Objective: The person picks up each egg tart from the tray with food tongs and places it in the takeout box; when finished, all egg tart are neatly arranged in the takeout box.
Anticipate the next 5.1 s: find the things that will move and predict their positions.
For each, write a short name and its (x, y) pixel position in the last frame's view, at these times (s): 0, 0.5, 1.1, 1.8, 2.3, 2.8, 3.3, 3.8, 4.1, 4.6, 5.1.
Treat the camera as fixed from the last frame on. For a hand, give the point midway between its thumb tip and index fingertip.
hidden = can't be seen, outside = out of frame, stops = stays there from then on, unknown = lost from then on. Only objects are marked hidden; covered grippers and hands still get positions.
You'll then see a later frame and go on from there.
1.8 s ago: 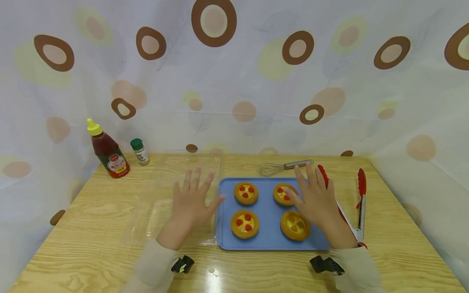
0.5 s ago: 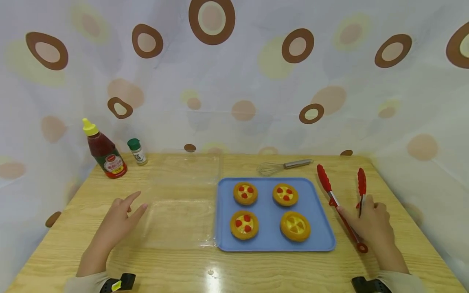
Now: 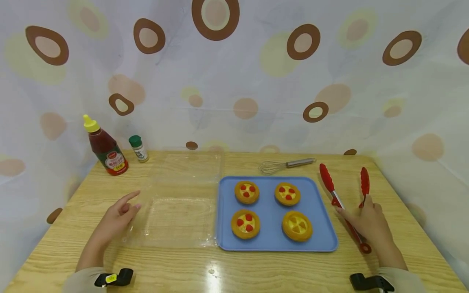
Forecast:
red-tipped metal food tongs: (351, 208) (351, 205) (355, 197) (340, 191) (310, 194) (293, 194) (285, 195) (282, 197) (282, 198) (283, 197) (267, 193)
egg tart with red berries: (247, 192) (247, 192) (247, 192) (247, 192) (247, 192) (247, 192) (247, 192) (247, 192) (248, 192) (247, 189) (230, 183)
right hand: (354, 199) (351, 200) (355, 198) (342, 190) (317, 194) (300, 194) (290, 194) (287, 195) (286, 198) (289, 198) (276, 193)

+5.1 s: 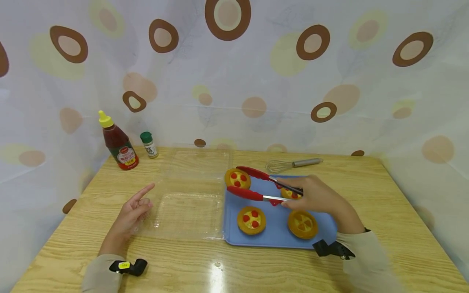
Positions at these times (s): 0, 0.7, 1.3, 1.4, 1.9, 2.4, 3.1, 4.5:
red-tipped metal food tongs: (273, 190) (228, 197) (208, 199) (207, 198) (204, 198) (205, 199) (213, 201) (296, 200)
egg tart with red berries: (237, 180) (192, 195) (176, 199) stops
right hand: (282, 191) (239, 196) (217, 197) (216, 196) (213, 195) (213, 198) (224, 200) (305, 200)

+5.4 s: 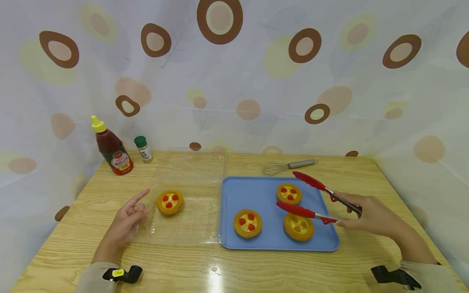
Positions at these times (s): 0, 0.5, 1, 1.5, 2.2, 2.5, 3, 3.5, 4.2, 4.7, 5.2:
red-tipped metal food tongs: (326, 205) (326, 200) (322, 200) (322, 201) (317, 198) (310, 194) (289, 192) (257, 197) (228, 200) (224, 200) (224, 199)
egg tart with red berries: (289, 195) (289, 195) (289, 195) (289, 194) (284, 190) (276, 186) (254, 187) (222, 195) (199, 200) stops
right hand: (336, 205) (334, 200) (329, 199) (329, 201) (325, 199) (319, 194) (300, 193) (268, 196) (238, 198) (233, 198) (231, 196)

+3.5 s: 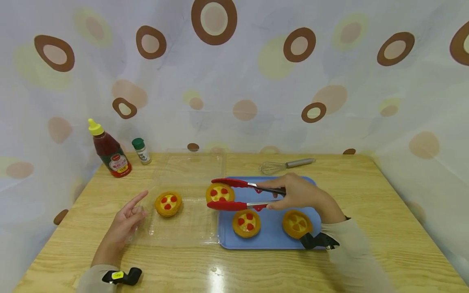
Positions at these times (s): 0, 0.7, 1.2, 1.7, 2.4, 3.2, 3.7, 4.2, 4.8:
red-tipped metal food tongs: (255, 196) (226, 200) (222, 200) (222, 199) (221, 200) (227, 204) (242, 208) (259, 210) (279, 216)
egg tart with red berries: (220, 195) (197, 201) stops
right hand: (266, 196) (236, 198) (231, 198) (230, 197) (229, 197) (238, 200) (253, 205) (271, 207) (291, 212)

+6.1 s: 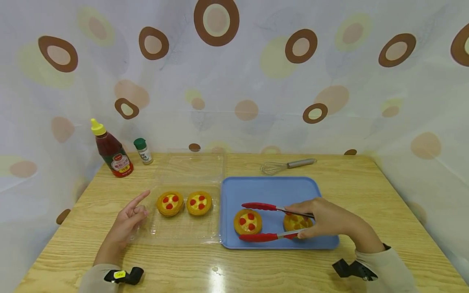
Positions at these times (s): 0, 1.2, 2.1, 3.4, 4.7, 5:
red-tipped metal food tongs: (284, 222) (283, 213) (237, 210) (200, 214) (198, 210) (202, 209)
egg tart with red berries: (248, 223) (244, 211) (199, 216) (166, 225) stops
right hand: (293, 219) (294, 212) (249, 207) (211, 211) (210, 206) (216, 205)

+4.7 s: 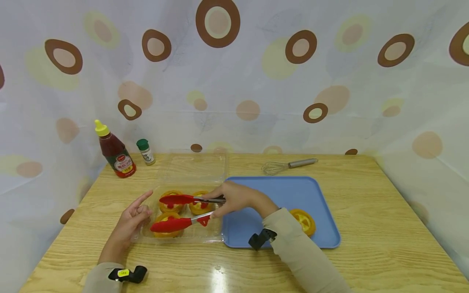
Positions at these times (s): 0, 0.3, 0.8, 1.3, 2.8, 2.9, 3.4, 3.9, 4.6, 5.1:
red-tipped metal food tongs: (200, 209) (205, 208) (224, 207) (245, 211) (326, 225) (327, 226) (333, 229) (333, 229) (326, 225) (306, 216)
egg tart with yellow fruit: (303, 221) (303, 221) (303, 221) (303, 221) (303, 221) (303, 221) (303, 221) (299, 217) (292, 214) (271, 205)
right hand: (212, 205) (218, 204) (237, 204) (257, 206) (335, 223) (336, 225) (343, 229) (343, 230) (336, 226) (317, 216)

